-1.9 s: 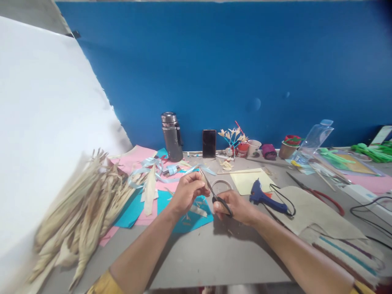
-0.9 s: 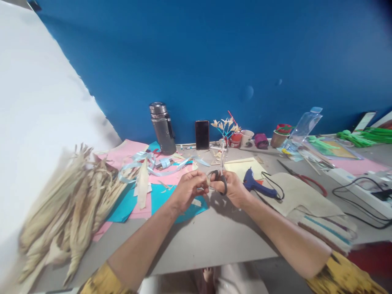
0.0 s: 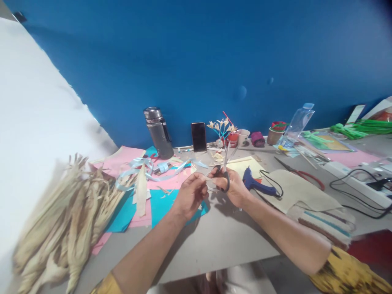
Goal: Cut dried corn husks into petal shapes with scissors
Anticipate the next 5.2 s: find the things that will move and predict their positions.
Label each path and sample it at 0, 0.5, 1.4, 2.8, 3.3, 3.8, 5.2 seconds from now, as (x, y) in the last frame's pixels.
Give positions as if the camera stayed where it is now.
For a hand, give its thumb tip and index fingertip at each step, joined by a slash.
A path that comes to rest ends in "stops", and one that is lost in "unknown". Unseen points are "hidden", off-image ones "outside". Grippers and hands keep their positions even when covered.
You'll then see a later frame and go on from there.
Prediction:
black-handled scissors: (224, 170) (220, 173) (209, 181) (210, 199) stops
small corn husk piece: (209, 180) (209, 186) (208, 181) (206, 183) (213, 186) (212, 183) (213, 188)
left hand: (207, 178)/(202, 182) (211, 188)/(206, 190) (205, 179)/(204, 185) (206, 181)/(201, 184) (214, 186)/(208, 192) stops
right hand: (212, 179)/(212, 174) (209, 188)/(211, 182) (203, 195)/(208, 200) (206, 185)/(208, 183) (214, 186)/(218, 188) (214, 185)/(218, 183) (216, 184)/(216, 181)

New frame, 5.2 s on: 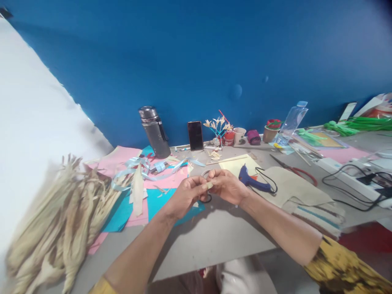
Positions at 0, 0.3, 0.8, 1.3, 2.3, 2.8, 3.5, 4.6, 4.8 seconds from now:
black-handled scissors: (206, 198) (206, 198) (206, 198) (206, 198) (206, 198) (206, 198) (206, 198) (197, 193) (197, 193)
small corn husk piece: (209, 185) (209, 184) (207, 180) (204, 173) (209, 168) (202, 171) (202, 171) (191, 168) (191, 169)
left hand: (211, 185)/(206, 189) (210, 184)/(206, 189) (208, 180)/(203, 185) (205, 178)/(203, 181) (199, 180)/(198, 182) (203, 178)/(199, 182) (202, 176)/(201, 180) (194, 174)/(189, 172) (194, 174)/(189, 174)
right hand: (211, 182)/(212, 179) (212, 176)/(211, 178) (210, 177)/(210, 174) (210, 178)/(209, 173) (210, 170)/(212, 171) (209, 171)/(210, 170) (209, 177)/(209, 170) (202, 198)/(200, 191) (204, 196)/(203, 193)

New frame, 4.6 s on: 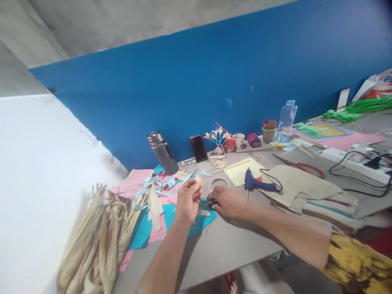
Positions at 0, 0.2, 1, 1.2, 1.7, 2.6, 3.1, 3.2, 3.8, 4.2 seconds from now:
black-handled scissors: (207, 203) (207, 202) (216, 171) (214, 175) (219, 169) (207, 189) (206, 194) stops
small corn husk piece: (198, 180) (198, 181) (201, 183) (211, 188) (214, 186) (195, 182) stops
left hand: (201, 185)/(196, 184) (201, 185)/(197, 185) (204, 186)/(204, 191) (212, 190)/(212, 195) (215, 201)/(216, 204) (197, 181)/(196, 187) (197, 181)/(194, 188) (197, 182)/(195, 189) (198, 183)/(196, 190) (200, 186)/(197, 191)
right hand: (213, 206)/(211, 200) (215, 205)/(213, 202) (212, 185)/(214, 181) (211, 191)/(214, 183) (215, 182)/(218, 178) (211, 195)/(212, 204) (208, 204)/(213, 209) (207, 206)/(213, 209) (209, 201)/(214, 210) (209, 205)/(216, 211)

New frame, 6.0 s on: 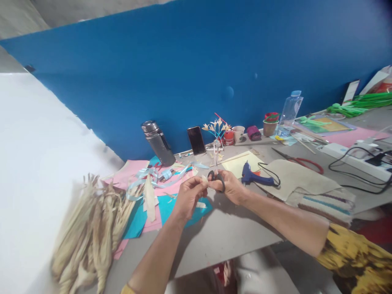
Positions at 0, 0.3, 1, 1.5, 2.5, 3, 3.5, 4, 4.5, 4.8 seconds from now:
black-handled scissors: (217, 172) (217, 171) (206, 179) (207, 182) (206, 184) (206, 182) (205, 183) (204, 195) (207, 197) (207, 197)
small corn husk piece: (205, 180) (207, 181) (207, 182) (206, 181) (204, 181) (205, 182) (191, 172) (196, 176) (204, 184) (206, 184)
left hand: (208, 183)/(204, 186) (204, 179)/(206, 186) (211, 184)/(208, 190) (210, 182)/(208, 190) (207, 182)/(207, 186) (210, 184)/(208, 190) (196, 176)/(194, 179) (200, 179)/(197, 182) (204, 181)/(204, 186) (208, 183)/(204, 186)
right hand: (207, 184)/(210, 181) (209, 184)/(212, 180) (208, 188)/(217, 191) (209, 191)/(215, 194) (205, 193)/(209, 197) (207, 191)/(210, 196) (209, 193)/(214, 194) (205, 191)/(205, 193) (207, 185)/(211, 188) (208, 185)/(211, 187)

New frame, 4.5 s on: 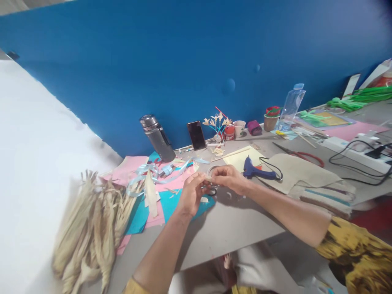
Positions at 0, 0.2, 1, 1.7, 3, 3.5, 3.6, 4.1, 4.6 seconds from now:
left hand: (207, 176)/(207, 180) (211, 177)/(207, 181) (211, 178)/(209, 185) (211, 178)/(209, 182) (211, 177)/(210, 182) (208, 178)/(212, 183) (213, 180)/(212, 187) (216, 181)/(214, 186) (217, 182)/(215, 185)

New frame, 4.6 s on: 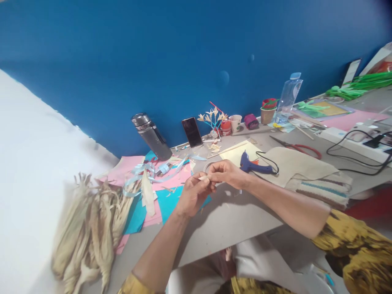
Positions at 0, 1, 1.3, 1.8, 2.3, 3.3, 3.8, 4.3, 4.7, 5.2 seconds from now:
small corn husk piece: (204, 178) (205, 177) (206, 176) (206, 177) (206, 177) (206, 179) (203, 169) (200, 170) (204, 171) (200, 168)
left hand: (211, 180)/(209, 183) (207, 178)/(206, 185) (203, 175)/(206, 181) (205, 176)/(206, 184) (205, 178)/(206, 183) (203, 177)/(206, 183) (204, 174)/(204, 175) (205, 174)/(201, 178) (207, 177)/(203, 179) (203, 171)/(200, 175)
right hand: (208, 177)/(211, 181) (207, 178)/(211, 182) (207, 176)/(212, 180) (209, 176)/(213, 180) (209, 178)/(213, 180) (209, 179)/(213, 181) (207, 168)/(210, 174) (203, 174)/(204, 176) (203, 174)/(208, 176) (205, 176)/(206, 177)

